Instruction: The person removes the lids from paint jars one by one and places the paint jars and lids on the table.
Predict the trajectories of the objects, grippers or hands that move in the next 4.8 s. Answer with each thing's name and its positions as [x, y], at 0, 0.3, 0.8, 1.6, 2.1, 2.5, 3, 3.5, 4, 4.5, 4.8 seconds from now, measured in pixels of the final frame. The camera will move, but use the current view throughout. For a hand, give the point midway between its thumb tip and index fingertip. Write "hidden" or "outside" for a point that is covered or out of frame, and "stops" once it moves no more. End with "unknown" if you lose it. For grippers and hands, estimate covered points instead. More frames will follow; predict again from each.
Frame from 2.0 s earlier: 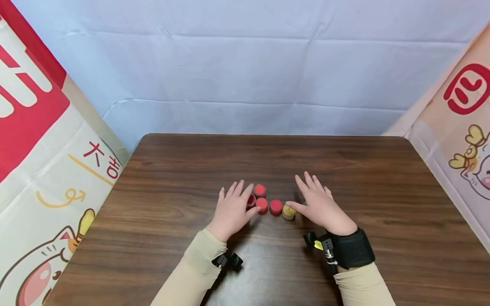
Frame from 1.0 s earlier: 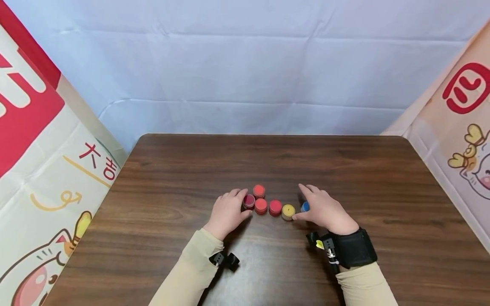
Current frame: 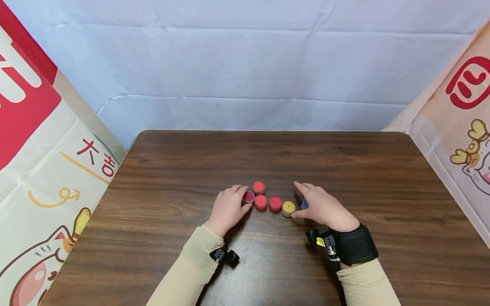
dark red paint jar: [249, 199] [249, 199] [247, 196] [260, 193] [260, 191] [261, 196] [261, 201] [262, 200] stops
dark red jar lid: [249, 196] [249, 196] [247, 193] [259, 189] [259, 187] [260, 193] [261, 197] [262, 197] stops
left hand: [255, 196] [254, 198] [252, 196] [269, 196] [270, 192] [272, 193] [273, 200] [273, 199] [274, 199] [276, 198] [277, 195]
right hand: [299, 199] [294, 199] [288, 196] [267, 196] [267, 196] [264, 202] [262, 208] [263, 208] [263, 207] [264, 203] [265, 200]

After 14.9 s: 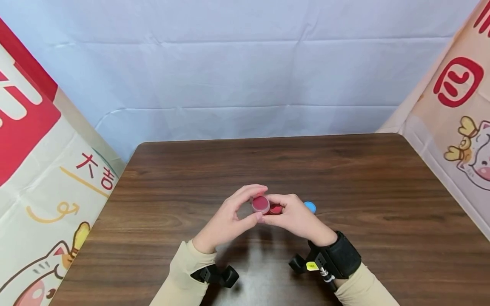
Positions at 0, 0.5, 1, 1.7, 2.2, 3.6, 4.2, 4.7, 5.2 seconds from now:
left hand: [270, 203] [266, 205] [267, 206] [267, 208] [268, 208] [266, 211] stops

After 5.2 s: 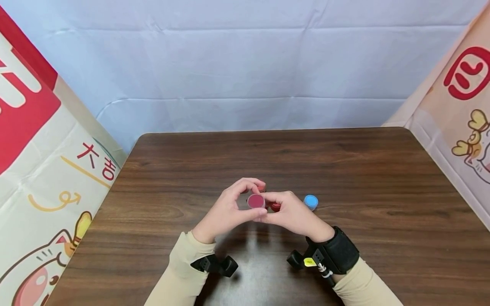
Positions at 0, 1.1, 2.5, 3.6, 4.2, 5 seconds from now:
dark red paint jar: [256, 204] [257, 202] [259, 200] [266, 171] stops
dark red jar lid: [256, 201] [244, 183] [186, 183] [183, 186] [182, 185] hidden
left hand: [267, 205] [255, 181] [195, 181] [192, 183] [190, 182] [211, 168]
right hand: [260, 212] [259, 207] [262, 201] [270, 172] [271, 175] [273, 193]

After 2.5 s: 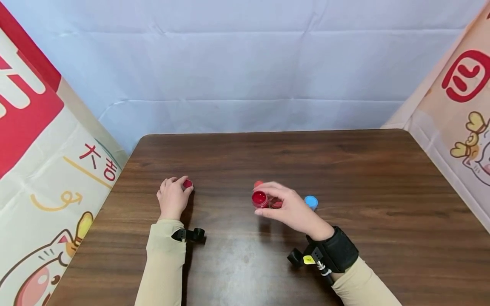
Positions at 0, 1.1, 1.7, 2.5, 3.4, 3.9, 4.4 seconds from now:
dark red paint jar: [260, 200] [266, 172] stops
orange paint jar with lid: [258, 184] [258, 184] [258, 184] [258, 184] [260, 186] [256, 190] [253, 194]
left hand: [196, 182] [193, 184] [191, 183] [212, 168] [265, 185] [262, 190] [260, 193]
right hand: [262, 201] [270, 173] [271, 175] [274, 194] [275, 189] [271, 191] [257, 200]

